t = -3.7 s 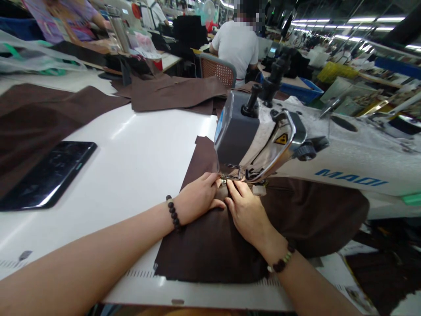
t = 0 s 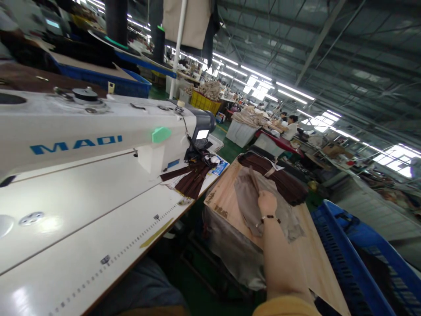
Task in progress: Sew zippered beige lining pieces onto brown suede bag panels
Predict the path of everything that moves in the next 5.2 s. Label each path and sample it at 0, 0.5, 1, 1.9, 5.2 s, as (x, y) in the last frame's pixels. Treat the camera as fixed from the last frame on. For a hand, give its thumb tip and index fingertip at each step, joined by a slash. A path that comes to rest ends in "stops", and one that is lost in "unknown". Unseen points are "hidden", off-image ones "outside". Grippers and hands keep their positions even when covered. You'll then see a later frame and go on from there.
beige lining piece: (264, 193) (49, 274) (22, 273) (52, 287) hidden
right hand: (260, 192)/(261, 194) (109, 276)/(99, 284) (73, 278)/(90, 278) outside (146, 180)/(142, 178)

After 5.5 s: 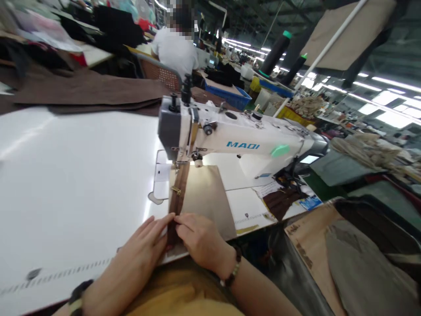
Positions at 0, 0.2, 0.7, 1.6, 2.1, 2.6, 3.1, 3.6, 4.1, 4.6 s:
beige lining piece: (205, 202) (201, 201) (199, 210) (203, 227) (201, 226) (203, 226) (204, 215) stops
brown zipper: (178, 197) (176, 200) (175, 208) (179, 232) (176, 234) (180, 232) (182, 221) stops
right hand: (179, 233)/(172, 231) (181, 233)/(172, 233) (177, 191)/(178, 193) (182, 208)/(176, 194) (180, 210)/(173, 196) (182, 207)/(174, 192) (182, 198)/(175, 185) stops

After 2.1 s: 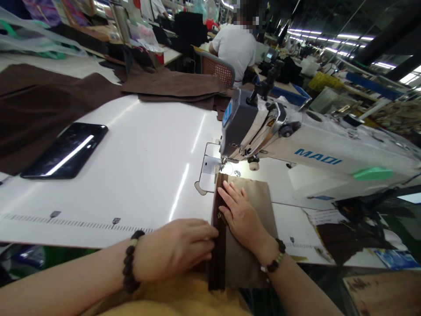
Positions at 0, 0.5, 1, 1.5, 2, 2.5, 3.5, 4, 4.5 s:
beige lining piece: (245, 233) (244, 232) (245, 220) (247, 219) (248, 219) (248, 219) hidden hidden (247, 182)
brown zipper: (218, 230) (219, 227) (222, 217) (224, 213) (223, 215) (223, 215) hidden hidden (222, 190)
brown suede bag panel: (43, 110) (43, 110) (43, 110) (43, 110) (43, 110) (43, 110) outside outside hidden
left hand: (215, 248)/(216, 247) (216, 196)/(221, 186) (219, 192)/(222, 178) (216, 250)/(225, 244) (220, 262)/(223, 262) (220, 263)/(219, 264) (30, 149)/(29, 138) outside (148, 150)/(158, 169)
right hand: (223, 206)/(217, 189) (224, 203)/(218, 186) (225, 194)/(220, 179) stops

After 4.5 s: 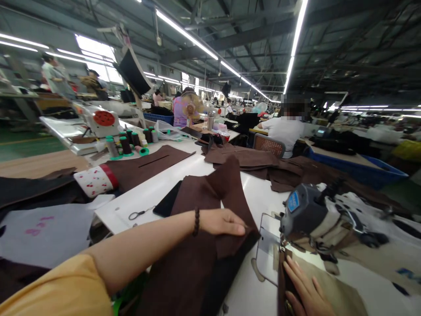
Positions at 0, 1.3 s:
beige lining piece: (322, 285) outside
brown zipper: (283, 281) (291, 310)
brown suede bag panel: (204, 237) (235, 259)
left hand: (246, 223)/(239, 235) outside/(275, 310)

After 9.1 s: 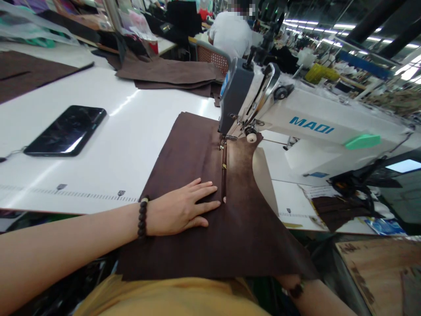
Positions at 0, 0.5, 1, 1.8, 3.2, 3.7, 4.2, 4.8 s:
beige lining piece: hidden hidden (262, 171) (265, 176) (261, 165) stops
brown zipper: hidden hidden (224, 172) (225, 167) (225, 163) (224, 157) stops
brown suede bag panel: (207, 202) (208, 201) (209, 199) (206, 194) (205, 179) (205, 172) (206, 166) (205, 167)
left hand: (209, 223)/(220, 205) (215, 229)/(223, 207) (216, 227)/(222, 207) (224, 226)/(227, 209) (218, 192)/(224, 183) (217, 181)/(223, 174) (216, 180)/(222, 174) (222, 188)/(226, 173)

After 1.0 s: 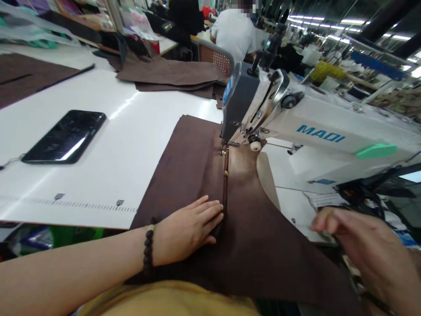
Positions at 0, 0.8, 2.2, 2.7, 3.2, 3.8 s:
beige lining piece: (266, 180) (269, 183) (264, 171) stops
brown zipper: (226, 180) (227, 174) (227, 169) (226, 163) stops
brown suede bag panel: (210, 209) (207, 203) (206, 186) (206, 179) (207, 173) (206, 174)
left hand: (218, 240)/(223, 217) (225, 239)/(229, 220) (220, 201)/(226, 190) (219, 189)/(225, 181) (218, 187)/(224, 181) (224, 197)/(228, 180)

